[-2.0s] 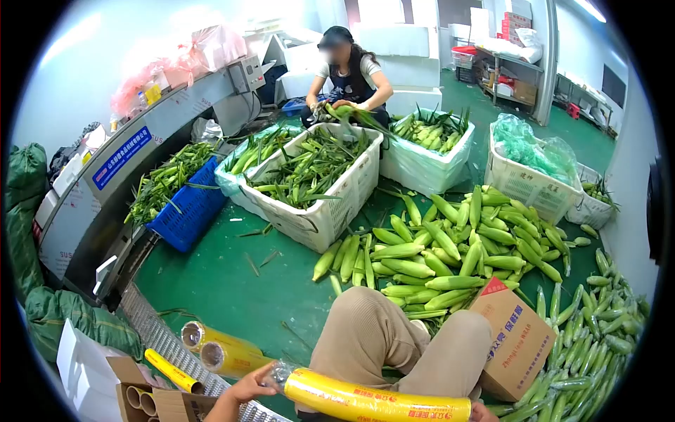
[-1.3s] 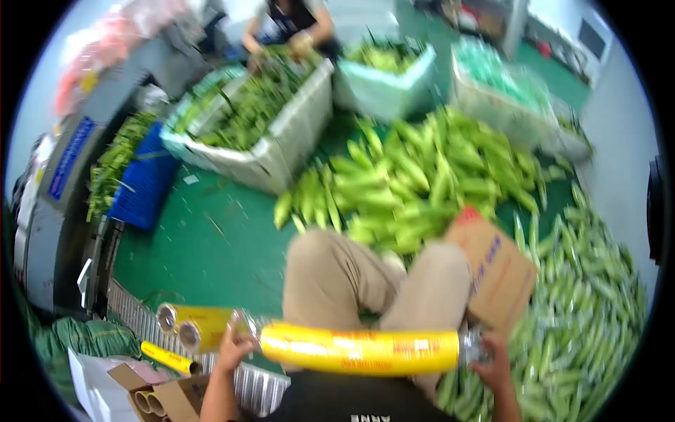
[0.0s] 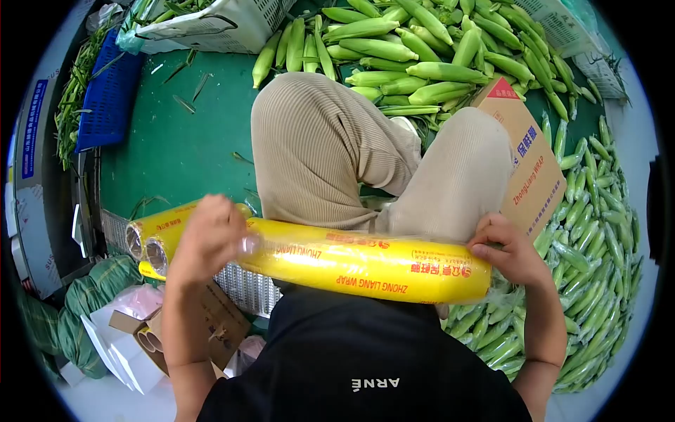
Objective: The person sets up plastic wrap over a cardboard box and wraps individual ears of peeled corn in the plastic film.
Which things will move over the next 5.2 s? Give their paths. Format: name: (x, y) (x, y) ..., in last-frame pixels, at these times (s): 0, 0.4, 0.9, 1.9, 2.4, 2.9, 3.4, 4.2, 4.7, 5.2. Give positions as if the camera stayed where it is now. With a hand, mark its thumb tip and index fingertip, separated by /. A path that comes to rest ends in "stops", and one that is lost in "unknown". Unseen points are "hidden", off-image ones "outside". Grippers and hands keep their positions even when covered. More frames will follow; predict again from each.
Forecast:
yellow plastic wrap roll: (364, 265) (361, 261) (380, 261) (397, 277) (274, 301) (274, 301) (274, 301) (274, 301) (274, 301) (350, 260)
clear plastic wrapper piece: (422, 243) (349, 291) (396, 296) (570, 241) (447, 145) (519, 240) (467, 229) (335, 201) hidden hidden
left hand: (253, 245)/(247, 236) (302, 338)/(310, 331) (371, 284)/(386, 228) (453, 260)/(525, 148) (430, 244)/(397, 222) (445, 358)/(498, 332) (463, 339)/(483, 304) (366, 214)/(366, 169) (168, 21)/(169, 17) (237, 258)/(241, 231)
right hand: (475, 254)/(470, 239) (391, 266)/(376, 230) (461, 306)/(466, 296) (635, 239)/(633, 233) (403, 172)/(386, 168) (432, 169)/(403, 161) (447, 157)/(407, 143) (427, 240)/(401, 212) (533, 260)/(535, 244) (483, 285)/(482, 263)

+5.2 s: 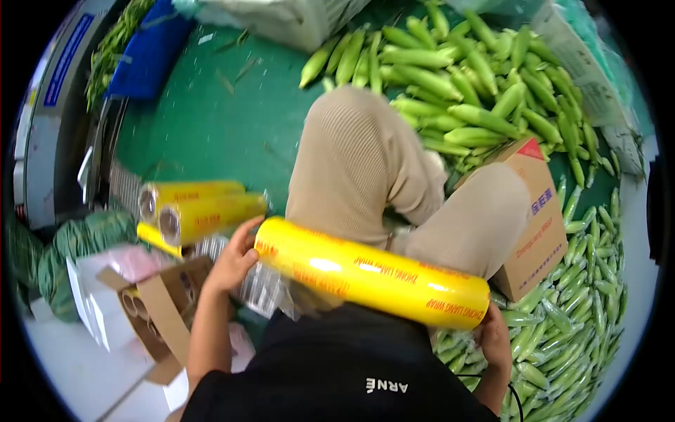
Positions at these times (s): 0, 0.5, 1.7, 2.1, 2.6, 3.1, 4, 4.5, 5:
yellow plastic wrap roll: (371, 276) (378, 274) (381, 279) (381, 279) (381, 279) (381, 279) (371, 278) (367, 276) (373, 292)
clear plastic wrapper piece: (266, 290) (314, 317) hidden hidden (548, 222) (466, 42) outside hidden hidden
left hand: (260, 250)/(266, 223) (273, 228)/(263, 197) (427, 291)/(443, 160) (511, 272)/(539, 244) (545, 246)/(562, 221) (495, 277)/(492, 262) outside (266, 248)/(265, 239) (276, 252)/(277, 241)
right hand: (475, 324)/(477, 304) (444, 329)/(452, 314) unknown

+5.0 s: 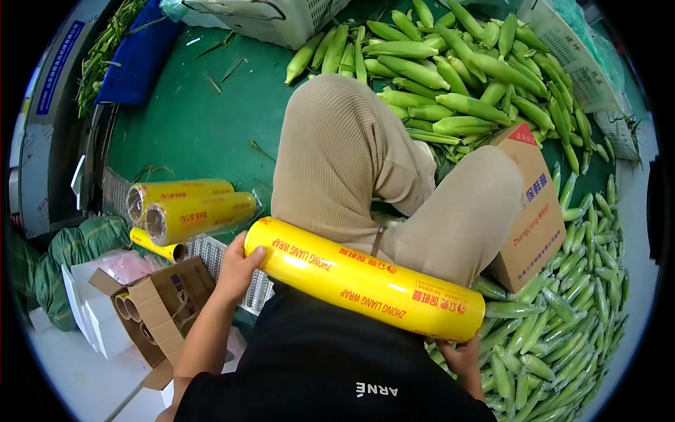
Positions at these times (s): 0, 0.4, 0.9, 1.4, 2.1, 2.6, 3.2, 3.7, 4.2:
yellow plastic wrap roll: (364, 286) (356, 281) (359, 281) (360, 281) (359, 284) (359, 283) (357, 275) stops
left hand: (261, 246)/(263, 236) (242, 253)/(253, 229) (259, 271)/(263, 238) (264, 259)/(261, 227) (266, 240)/(261, 224) (280, 268)/(258, 226) (269, 255)/(265, 225) (267, 249)/(267, 219) (255, 260)/(261, 238)
right hand: (439, 337)/(454, 314) (456, 331)/(456, 313) (446, 341)/(451, 324) (438, 340)/(442, 321) (431, 336)/(438, 319) (430, 336)/(444, 314) (434, 328)/(444, 314) (436, 329)/(450, 305) (433, 331)/(448, 309)

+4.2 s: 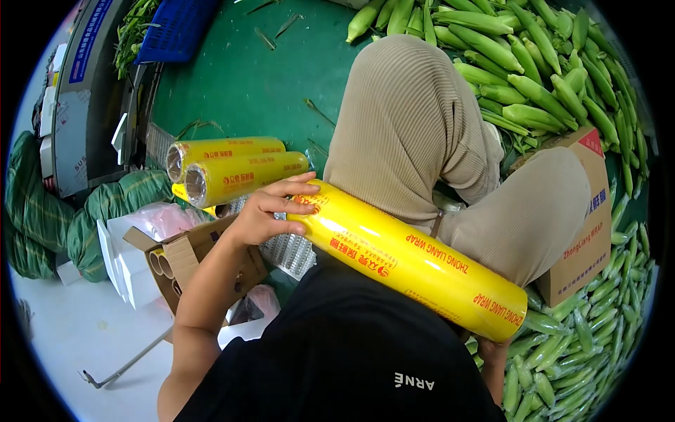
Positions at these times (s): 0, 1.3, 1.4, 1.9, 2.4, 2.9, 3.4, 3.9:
yellow plastic wrap roll: (409, 260) (417, 273) (416, 269) (431, 273) (413, 272) (407, 255) (386, 247) (426, 260)
left hand: (301, 235)/(312, 212) (323, 139)/(324, 142) (323, 138)/(323, 141) (394, 243)/(420, 169) (393, 222)/(383, 209) (401, 216)/(392, 203) (400, 212)/(384, 199) (404, 209)/(394, 198)
right hand: (468, 332)/(488, 312) (370, 242)/(383, 234) (372, 229)/(382, 222) (389, 207)/(391, 186) (397, 232)/(413, 212) (425, 241)/(430, 226) (426, 282)/(435, 254) (452, 251)/(456, 239)

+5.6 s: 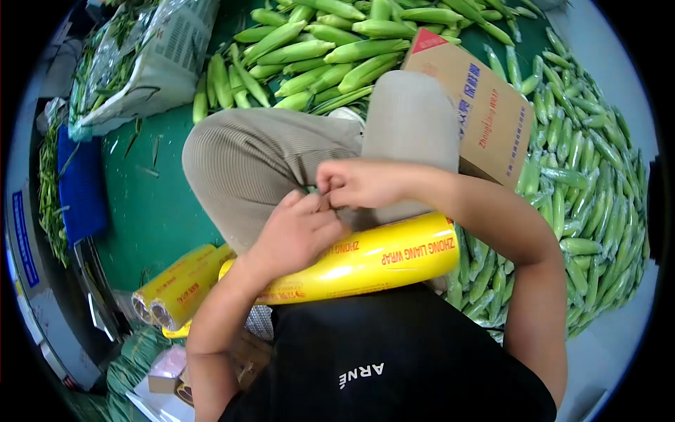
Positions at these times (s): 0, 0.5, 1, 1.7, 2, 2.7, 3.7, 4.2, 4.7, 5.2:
yellow plastic wrap roll: (343, 264) (366, 256) (316, 251) (325, 248) (313, 247) (314, 254) (353, 263) (323, 265) (330, 266) (336, 268)
left hand: (333, 241)/(338, 233) (354, 243)/(358, 220) (444, 275)/(445, 211) (459, 269)/(483, 225) (435, 279)/(444, 220) (422, 277)/(426, 262) (402, 278)/(408, 234) (403, 273)/(404, 251) (385, 223)/(379, 213) (220, 269)/(225, 254)
right hand: (330, 207)/(330, 197) (462, 269)/(446, 194) (427, 284)/(440, 216) (426, 282)/(442, 211) (427, 283)/(440, 207) (428, 279)/(439, 207) (444, 270)/(434, 237) (434, 259)/(438, 254) (417, 235)/(421, 224) (406, 189)/(405, 199)

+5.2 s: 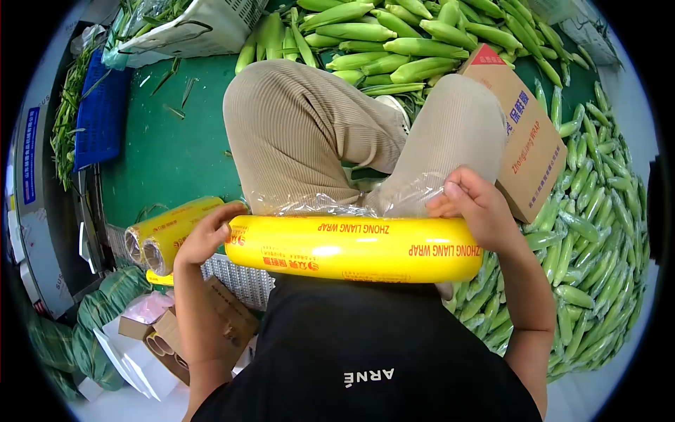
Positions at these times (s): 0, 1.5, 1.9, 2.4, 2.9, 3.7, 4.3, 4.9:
yellow plastic wrap roll: (354, 249) (477, 187) (539, 145) (550, 104) (546, 107) (546, 97) stops
brown printed cardboard box: (522, 137) (522, 137) (522, 137) (522, 137) (522, 137) (509, 134) (510, 124) (513, 126)
left hand: (232, 221)/(239, 207) (407, 53)/(403, 55) outside/(511, 0) (532, 49)/(530, 53) (527, 54)/(526, 58) (461, 117)/(469, 118) (472, 93)/(477, 92) (461, 100)/(472, 101)
right hand: (448, 185)/(444, 195) (557, 261)/(550, 257) (605, 218)/(601, 213) (601, 139)/(598, 137) (587, 145)/(583, 143) (540, 210)/(541, 208) (535, 196)/(532, 196) (525, 201)/(526, 198)

